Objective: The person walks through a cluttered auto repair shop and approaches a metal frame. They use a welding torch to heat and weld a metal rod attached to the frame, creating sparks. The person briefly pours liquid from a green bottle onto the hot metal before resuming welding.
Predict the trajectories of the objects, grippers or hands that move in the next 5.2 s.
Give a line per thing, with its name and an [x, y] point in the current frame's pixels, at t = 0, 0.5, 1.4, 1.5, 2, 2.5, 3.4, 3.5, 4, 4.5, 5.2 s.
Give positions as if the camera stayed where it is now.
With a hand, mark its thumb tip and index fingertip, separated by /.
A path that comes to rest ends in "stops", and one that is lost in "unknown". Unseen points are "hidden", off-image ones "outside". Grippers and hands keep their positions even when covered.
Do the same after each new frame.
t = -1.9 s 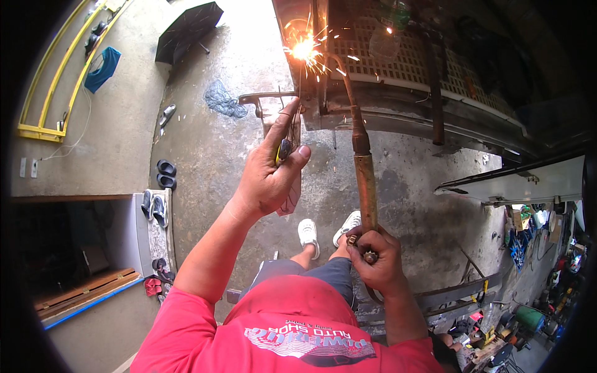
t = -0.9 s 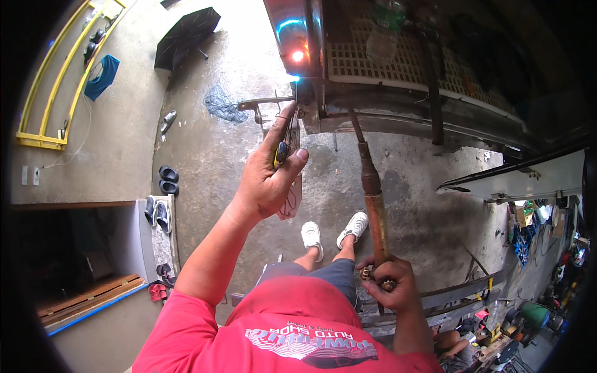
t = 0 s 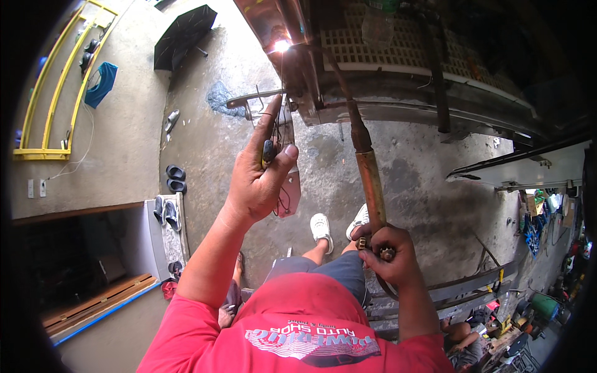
brass gas welding torch: [366, 159] [365, 156] [361, 154] [362, 154] [410, 184] [409, 202] [497, 225] [503, 222] [472, 263] [423, 313] [420, 306]
thin bent filler wire: [279, 107] [281, 107] [282, 105] [282, 104] [282, 106] [293, 126] [325, 145] [328, 147] [432, 128] hidden hidden
yellow lighter: [267, 153] [268, 152] [268, 147] [270, 146] [268, 150] [277, 175] [315, 172] [322, 163] [430, 133] [479, 187] [491, 283]
left hand: [293, 149]/[275, 101] [294, 149]/[277, 103] [297, 144]/[277, 95] [299, 144]/[279, 95] [300, 147]/[279, 95] [300, 176]/[286, 122] [334, 178]/[336, 133] [339, 166]/[335, 124] [443, 147]/[440, 110] [476, 204]/[488, 177] [484, 291]/[494, 280]
right hand: [360, 255]/[374, 249] [360, 252]/[375, 246] [356, 249]/[371, 244] [356, 249]/[371, 244] [379, 283]/[398, 274] [393, 293]/[401, 281] [459, 267]/[473, 250] [464, 258]/[478, 237] [457, 262]/[454, 264] [411, 308]/[415, 315] [412, 293]/[405, 299]

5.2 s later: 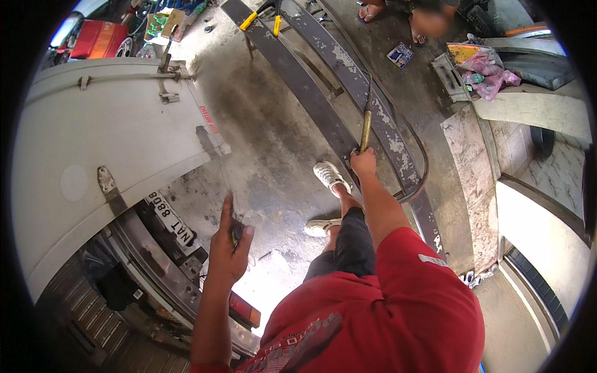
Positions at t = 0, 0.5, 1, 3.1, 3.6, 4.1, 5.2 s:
yellow lighter: [235, 234] [288, 185] [277, 187] hidden hidden outside [174, 312]
left hand: [252, 229]/[229, 195] [296, 181]/[280, 164] [286, 185]/[279, 174] unknown
right hand: [354, 154]/[368, 152] [302, 205]/[298, 186] [327, 130]/[330, 127] [223, 201]/[221, 188] [289, 163]/[278, 152] [199, 261]/[193, 255] [163, 289]/[160, 291]

